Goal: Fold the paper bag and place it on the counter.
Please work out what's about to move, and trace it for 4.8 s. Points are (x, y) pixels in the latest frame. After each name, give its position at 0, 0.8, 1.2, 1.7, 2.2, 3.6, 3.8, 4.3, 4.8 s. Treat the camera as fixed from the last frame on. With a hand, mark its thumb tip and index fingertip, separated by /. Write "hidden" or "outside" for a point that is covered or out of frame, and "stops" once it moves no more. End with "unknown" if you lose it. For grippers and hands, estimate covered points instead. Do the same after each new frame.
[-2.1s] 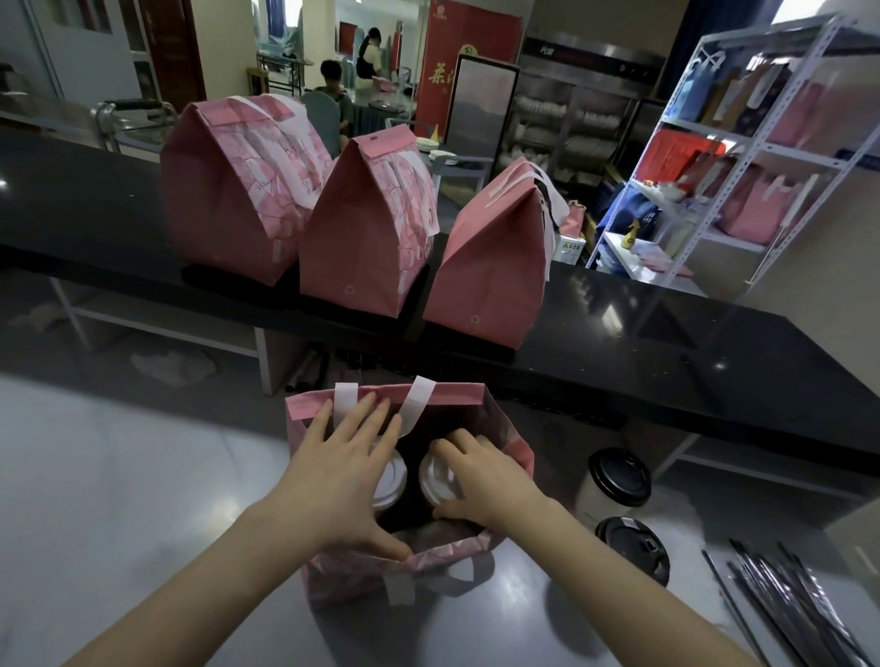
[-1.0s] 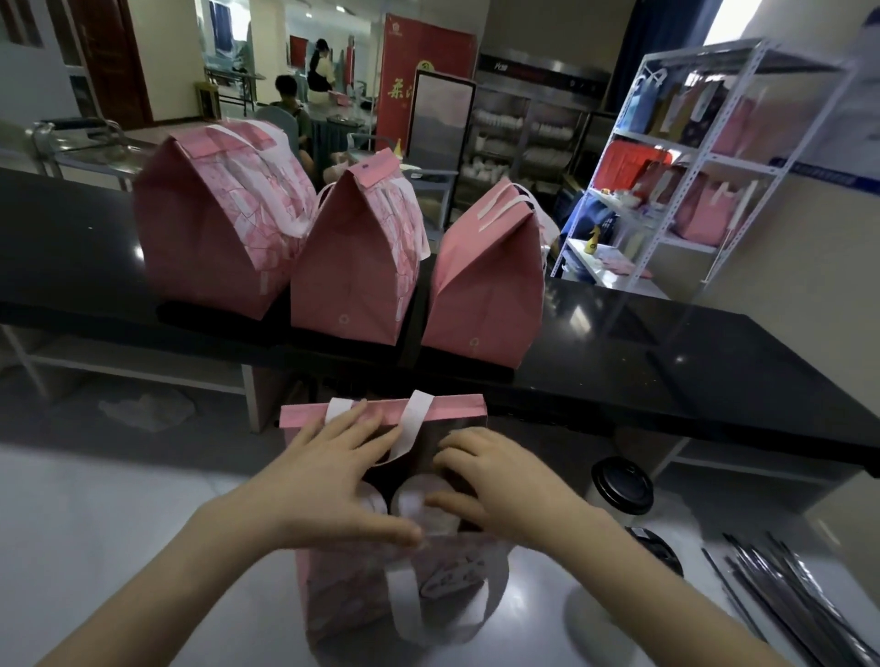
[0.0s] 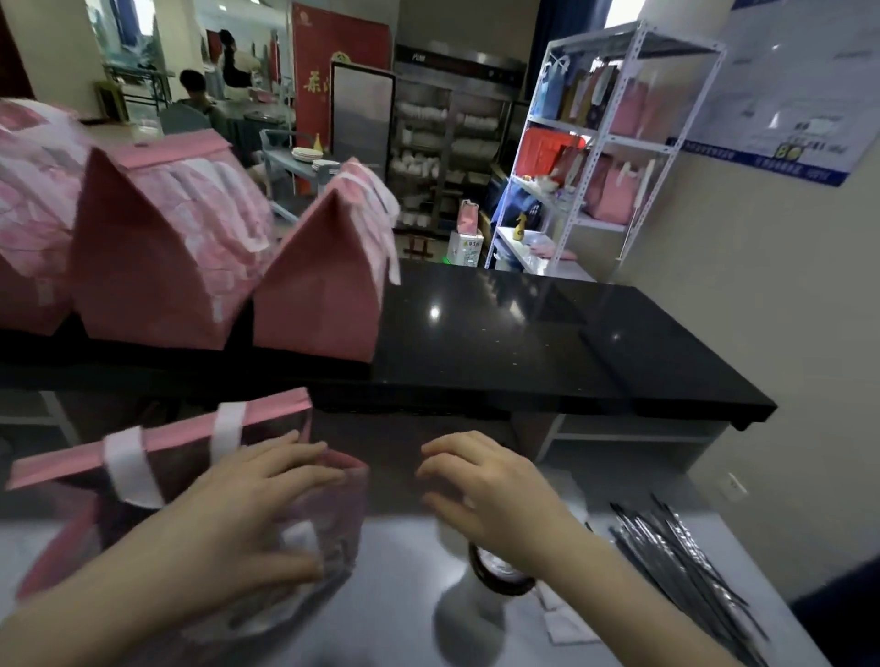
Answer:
pink cat-print bag with white handles: (193, 529) (206, 547) (206, 547) (206, 547) (206, 547) (269, 537) (215, 534) stops
white tissues: (567, 516) (567, 516) (580, 560) (626, 515) (447, 412) hidden hidden hidden hidden
wrapped dark chopsticks: (612, 550) (612, 550) (612, 550) (612, 550) (612, 550) (612, 550) (612, 550) (612, 550) (669, 606)
left hand: (332, 591)/(363, 469) (575, 556)/(568, 514) (564, 535)/(563, 526) (627, 507)/(626, 486) (316, 412)/(324, 393) (226, 475)/(237, 400) (442, 489)/(450, 468) (637, 570)/(645, 558) (641, 587)/(644, 576)
right hand: (429, 498)/(424, 478) (583, 544)/(575, 511) (579, 540)/(585, 540) (635, 505)/(634, 491) (477, 392)/(478, 388) (301, 462)/(295, 442) (473, 482)/(467, 473) (672, 591)/(674, 571) (700, 593)/(686, 584)

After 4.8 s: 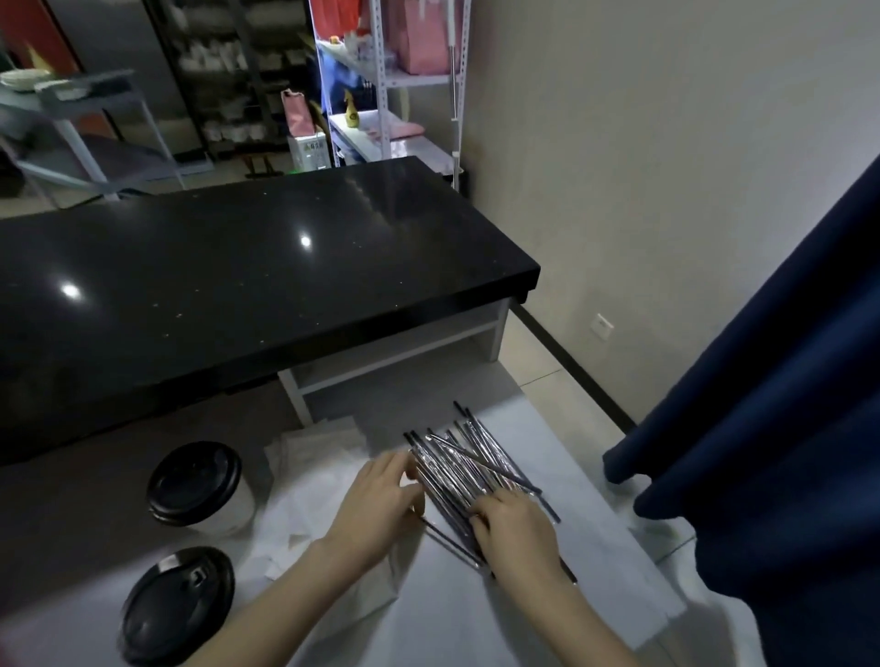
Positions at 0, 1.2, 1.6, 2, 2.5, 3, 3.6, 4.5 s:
pink cat-print bag with white handles: outside outside outside (83, 571) (97, 574) (101, 567) (82, 573) (71, 597)
wrapped dark chopsticks: (447, 536) outside outside outside outside hidden hidden hidden
left hand: (415, 528)/(414, 517) outside outside outside outside outside outside outside
right hand: (475, 511)/(468, 501) outside outside outside outside outside outside outside

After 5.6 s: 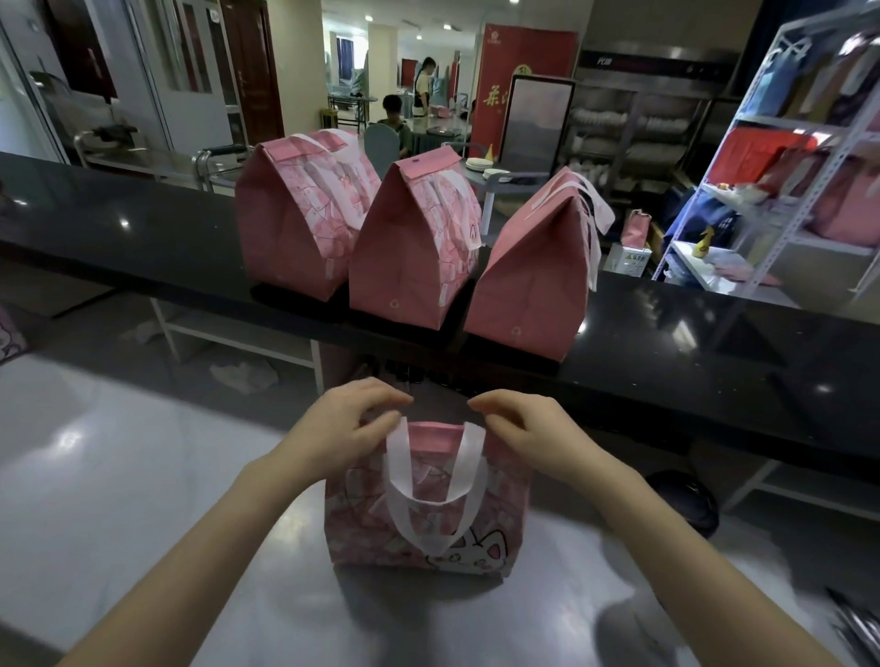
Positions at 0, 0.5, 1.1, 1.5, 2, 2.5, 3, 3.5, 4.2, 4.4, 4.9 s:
pink cat-print bag with white handles: (428, 498) (427, 503) (424, 498) (419, 495) (409, 493) (332, 560) outside outside (153, 215) (199, 214) (237, 207)
left hand: (399, 416)/(414, 401) (423, 440)/(422, 434) (361, 445)/(367, 417) (355, 461)/(359, 451) (331, 483)/(353, 472) outside/(259, 570) outside outside (71, 242)/(66, 186) (128, 236)/(126, 189) (177, 238)/(170, 191)
right hand: (484, 422)/(465, 401) (462, 438)/(449, 435) (483, 438)/(477, 417) (509, 427)/(493, 424) (463, 541)/(473, 519) outside/(374, 604) outside outside (108, 254)/(130, 199) (162, 249)/(188, 206) (204, 240)/(228, 206)

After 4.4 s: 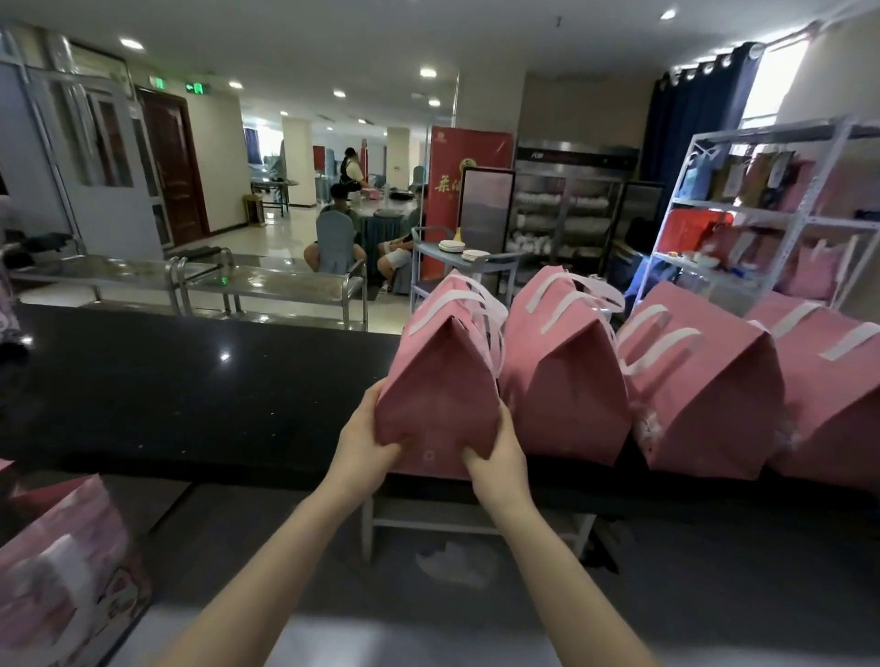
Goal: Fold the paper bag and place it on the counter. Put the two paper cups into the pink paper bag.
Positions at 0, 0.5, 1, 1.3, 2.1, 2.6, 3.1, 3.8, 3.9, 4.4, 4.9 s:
pink cat-print bag with white handles: (443, 385) (439, 359) (430, 359) stops
pink cat-print bag with white handles: (62, 571) (62, 571) (62, 571) (62, 571) (89, 613) (372, 596) outside (802, 639) (787, 620) (734, 621) (726, 618)
left hand: (417, 437)/(401, 379) (412, 415)/(391, 360) (252, 498)/(249, 457) outside outside outside outside outside outside outside outside
right hand: (463, 448)/(484, 389) (455, 415)/(478, 371) (350, 469)/(335, 436) (119, 556)/(83, 526) outside outside outside outside outside outside outside

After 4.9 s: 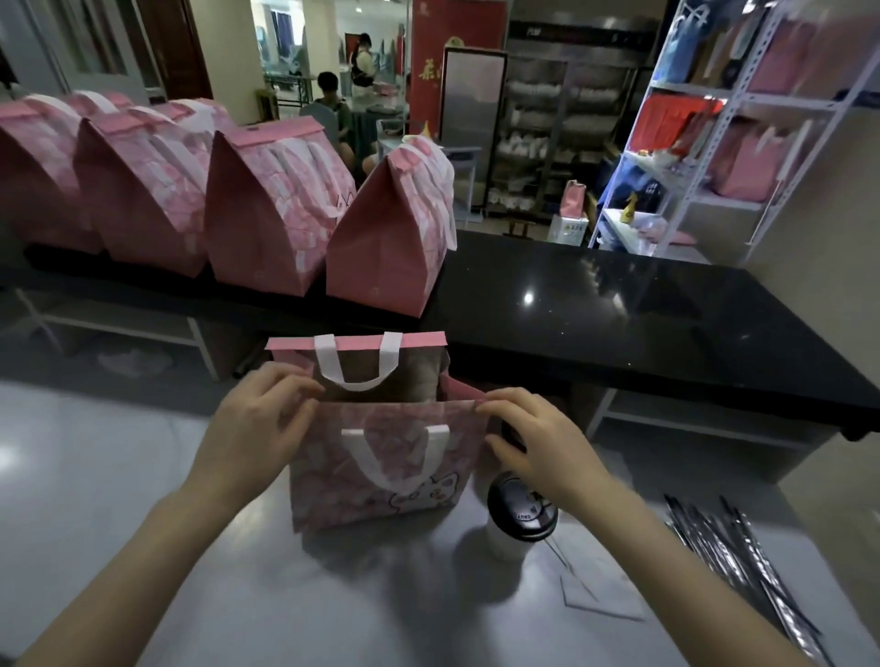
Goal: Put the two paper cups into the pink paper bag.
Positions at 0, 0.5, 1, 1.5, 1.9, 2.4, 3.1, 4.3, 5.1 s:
pink cat-print bag with white handles: (382, 440) (373, 439) (371, 441) (358, 454) (358, 456) (347, 451) (336, 440) (375, 431) (382, 434)
paper cup with black lid: (518, 516) (513, 515) (519, 431) (368, 426) (332, 446) (326, 448) (336, 457) hidden (375, 456)
left hand: (312, 405)/(316, 395) (319, 407)/(326, 362) (339, 461)/(336, 361) (337, 466)/(331, 356) (319, 501)/(328, 367) (309, 496)/(318, 366) (305, 481)/(317, 357) (390, 407)/(406, 344) (396, 467)/(410, 360)
right hand: (489, 435)/(479, 406) (500, 521)/(498, 465) (516, 452)/(501, 385) (360, 438)/(334, 378) (329, 460)/(317, 402) (319, 460)/(308, 404) (326, 473)/(320, 422) (464, 428)/(457, 400) (507, 449)/(505, 400)

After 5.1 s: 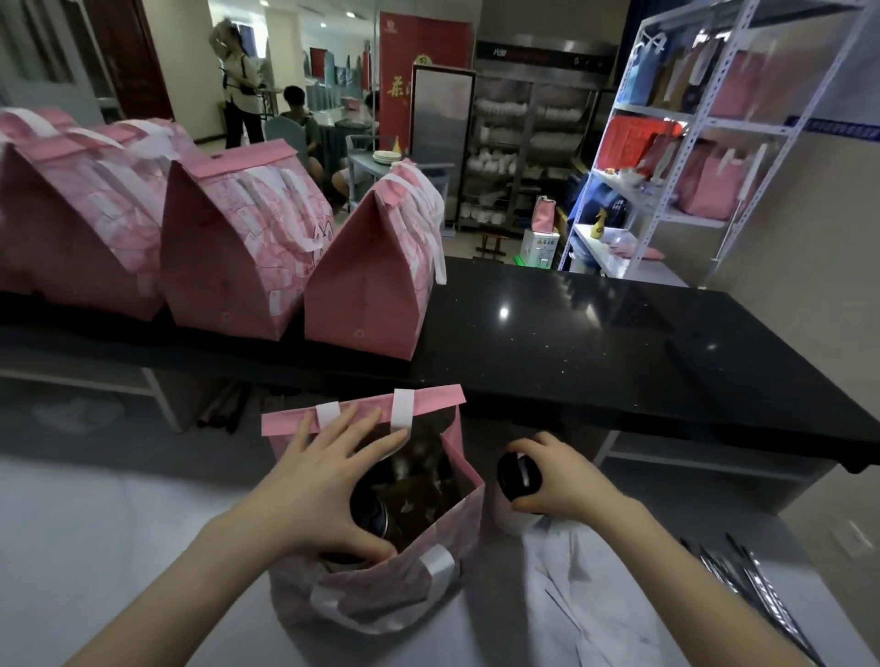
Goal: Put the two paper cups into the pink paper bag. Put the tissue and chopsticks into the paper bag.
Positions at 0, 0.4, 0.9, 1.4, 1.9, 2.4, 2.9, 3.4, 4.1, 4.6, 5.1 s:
pink cat-print bag with white handles: (378, 512) (381, 510) (386, 515) (391, 521) (394, 525) (398, 531) (390, 526) (381, 507) (329, 504) stops
paper cup with black lid: (518, 487) (478, 399) (450, 469) (414, 490) (407, 505) (411, 519) (409, 499) (409, 499) hidden hidden hidden
white tissues: (591, 591) (591, 591) (591, 591) (591, 591) (591, 591) (591, 591) (591, 591) (591, 591) (591, 591) (618, 561) (628, 574)
left hand: (396, 553)/(406, 420) (398, 550)/(397, 414) (369, 566)/(387, 422) (380, 582)/(379, 423) (382, 579)/(378, 426) (384, 564)/(381, 423) (351, 584)/(374, 427) (400, 522)/(404, 418) (606, 556)/(583, 524) (566, 556)/(574, 528) (596, 559)/(584, 522)
right hand: (513, 505)/(505, 447) (485, 433)/(456, 340) (458, 494)/(416, 430) (416, 515)/(390, 451) (409, 527)/(390, 461) (406, 546)/(386, 480) (419, 550)/(432, 487) (485, 489)/(473, 455) (625, 563)/(624, 535) (616, 569)/(616, 561) (629, 555)/(628, 551)

